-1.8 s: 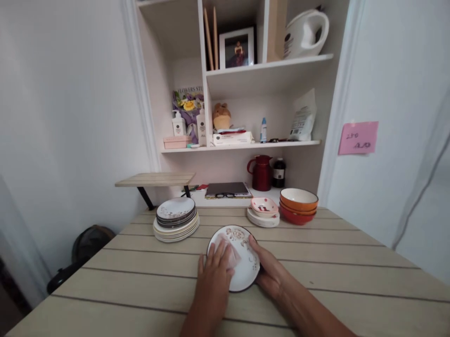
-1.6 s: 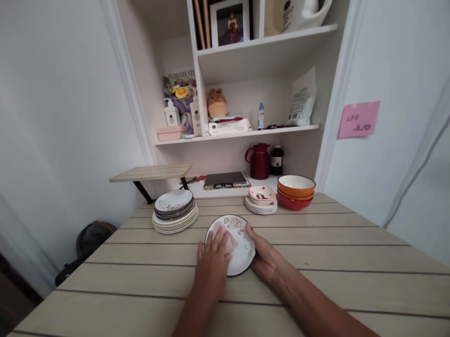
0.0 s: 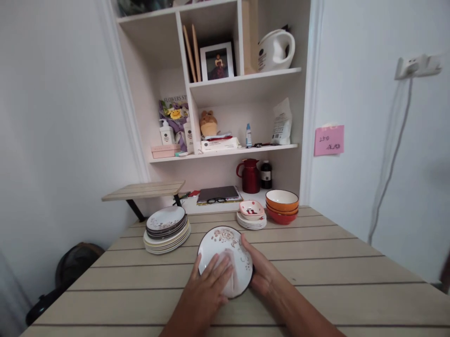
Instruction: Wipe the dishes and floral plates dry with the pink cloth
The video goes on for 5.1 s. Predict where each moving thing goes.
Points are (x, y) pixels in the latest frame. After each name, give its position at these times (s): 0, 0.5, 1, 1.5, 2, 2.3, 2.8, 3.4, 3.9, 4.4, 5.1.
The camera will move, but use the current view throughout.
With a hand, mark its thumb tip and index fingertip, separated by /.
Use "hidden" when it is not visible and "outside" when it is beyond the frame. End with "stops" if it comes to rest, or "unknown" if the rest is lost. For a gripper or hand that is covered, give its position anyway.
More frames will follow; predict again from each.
white floral plate with dark rim: (225, 262) (224, 268) (231, 256) (228, 259) (234, 254) (233, 255) (230, 260) (230, 260) (229, 265) (232, 256) (231, 256)
pink cloth: (224, 272) (235, 257) (222, 252) (235, 249) (230, 254) (234, 259) (241, 263) (240, 263) (230, 257) (234, 261) (226, 252)
left hand: (223, 296)/(237, 270) (239, 272)/(245, 248) (217, 271)/(225, 244) (238, 261)/(245, 241) (224, 270)/(234, 246) (235, 275)/(240, 252) (235, 281)/(245, 255) (236, 278)/(248, 257) (234, 271)/(240, 250) (230, 274)/(242, 254) (222, 266)/(228, 244)
right hand: (239, 235)/(221, 245) (237, 239)/(223, 246) (245, 234)/(229, 237) (244, 234)/(227, 239) (248, 232)/(232, 235) (245, 235)/(232, 240) (243, 237)/(230, 246) (244, 236)/(229, 243) (241, 237)/(228, 244) (247, 234)/(231, 238) (244, 236)/(230, 238)

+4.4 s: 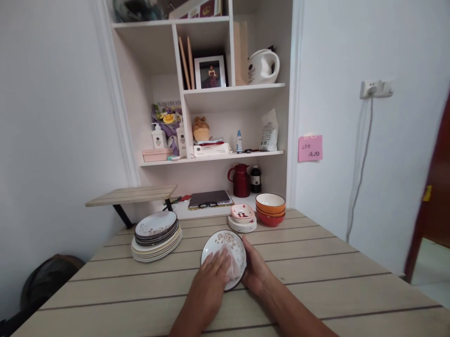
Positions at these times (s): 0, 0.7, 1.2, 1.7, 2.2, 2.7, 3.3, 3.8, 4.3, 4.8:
pink cloth: (226, 265) (218, 256) (233, 265) (216, 253) (221, 259) (213, 252) (234, 266) (215, 253) (222, 262) (212, 251)
left hand: (223, 278)/(234, 258) (214, 271)/(220, 248) (225, 279)/(234, 265) (216, 261)/(219, 247) (219, 269)/(229, 256) (212, 260)/(219, 246) (231, 276)/(239, 263) (212, 264)/(219, 248) (220, 273)/(230, 257) (211, 261)/(217, 246)
right hand: (239, 237)/(224, 242) (236, 239)/(223, 242) (237, 238)/(223, 247) (232, 241)/(218, 246) (240, 236)/(226, 240) (231, 243)/(222, 243) (233, 242)/(222, 247) (240, 237)/(228, 240) (241, 237)/(229, 239) (233, 240)/(219, 245)

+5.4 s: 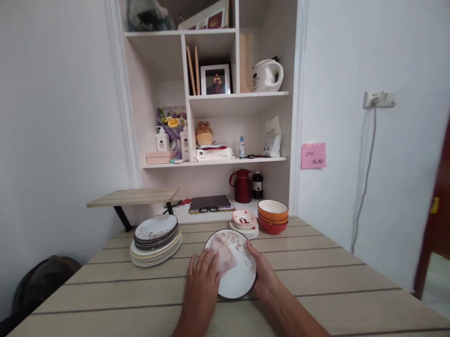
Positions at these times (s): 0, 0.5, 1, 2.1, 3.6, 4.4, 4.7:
white floral plate with dark rim: (230, 264) (216, 285) (233, 258) (227, 265) (231, 264) (220, 278) (227, 272)
pink cloth: (221, 256) (223, 268) (225, 266) (232, 270) (226, 269) (207, 256) (223, 266)
left hand: (215, 270)/(221, 258) (233, 279)/(235, 265) (223, 278)/(227, 266) (230, 282)/(241, 267) (228, 281)/(235, 266) (203, 266)/(211, 252) (227, 277)/(232, 264)
right hand: (244, 241)/(227, 246) (230, 252)/(219, 255) (248, 240)/(235, 242) (242, 243)/(227, 249) (245, 245)/(230, 250) (232, 251)/(220, 257) (238, 248)/(226, 254)

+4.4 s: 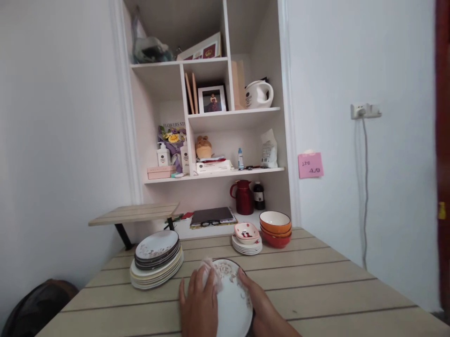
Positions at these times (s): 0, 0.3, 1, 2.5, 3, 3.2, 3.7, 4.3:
white floral plate with dark rim: (224, 300) (231, 293) (230, 297) (226, 301) (232, 291) (229, 298) (225, 302) (235, 284)
pink cloth: (210, 275) (227, 286) (220, 283) (224, 288) (227, 274) (224, 277) (235, 288) (226, 285)
left hand: (206, 287)/(214, 271) (231, 299)/(236, 283) (224, 294)/(228, 280) (232, 301)/(236, 280) (216, 290)/(217, 270) (216, 290)/(221, 271) (238, 318)/(243, 291) (226, 301)/(232, 287)
right hand: (236, 269)/(223, 275) (241, 265)/(229, 272) (239, 268)/(228, 275) (236, 270)/(227, 275) (244, 265)/(232, 269) (238, 268)/(226, 273) (238, 267)/(225, 276) (248, 259)/(235, 264)

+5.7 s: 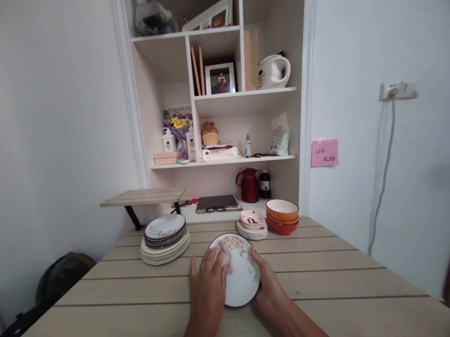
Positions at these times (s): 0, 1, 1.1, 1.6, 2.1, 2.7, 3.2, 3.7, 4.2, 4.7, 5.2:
white floral plate with dark rim: (233, 271) (239, 263) (239, 264) (231, 273) (243, 256) (235, 267) (235, 266) (230, 271) (243, 255) (239, 259) (224, 280)
pink cloth: (221, 258) (233, 266) (235, 269) (219, 257) (236, 260) (229, 256) (246, 271) (211, 257) (236, 270) (230, 267) (218, 262)
left hand: (221, 268)/(227, 253) (229, 277)/(238, 261) (235, 280)/(245, 265) (216, 266)/(222, 247) (231, 275)/(233, 255) (223, 269)/(228, 253) (242, 290)/(252, 274) (209, 269)/(217, 255) (234, 283)/(246, 269) (227, 279)/(239, 263) (219, 270)/(223, 253)
right hand: (247, 247)/(233, 249) (253, 244)/(239, 247) (253, 242)/(239, 246) (244, 247)/(232, 250) (260, 237)/(246, 238) (251, 242)/(236, 246) (249, 243)/(236, 252) (244, 249)/(231, 252) (258, 239)/(247, 239) (253, 242)/(240, 243) (237, 257)/(227, 256)

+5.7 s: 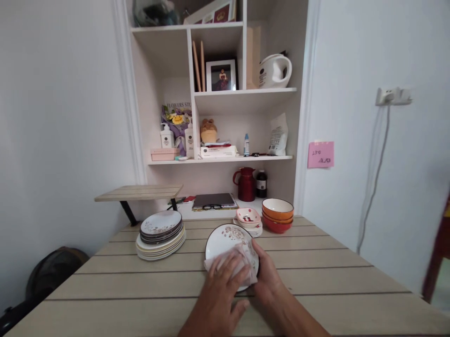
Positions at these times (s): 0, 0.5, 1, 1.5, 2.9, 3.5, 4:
white floral plate with dark rim: (232, 257) (237, 251) (224, 268) (222, 272) (223, 271) (228, 264) (238, 254)
pink cloth: (233, 265) (234, 260) (218, 258) (229, 270) (207, 252) (224, 261) (220, 255)
left hand: (243, 301)/(251, 269) (237, 282)/(244, 268) (215, 265)/(219, 252) (242, 290)/(245, 263) (216, 258)/(221, 246) (229, 273)/(240, 257) (217, 268)/(221, 249)
right hand: (248, 241)/(236, 244) (253, 237)/(241, 239) (238, 246)/(223, 248) (239, 247)/(224, 252) (237, 245)/(222, 247) (244, 243)/(230, 247) (253, 239)/(243, 237)

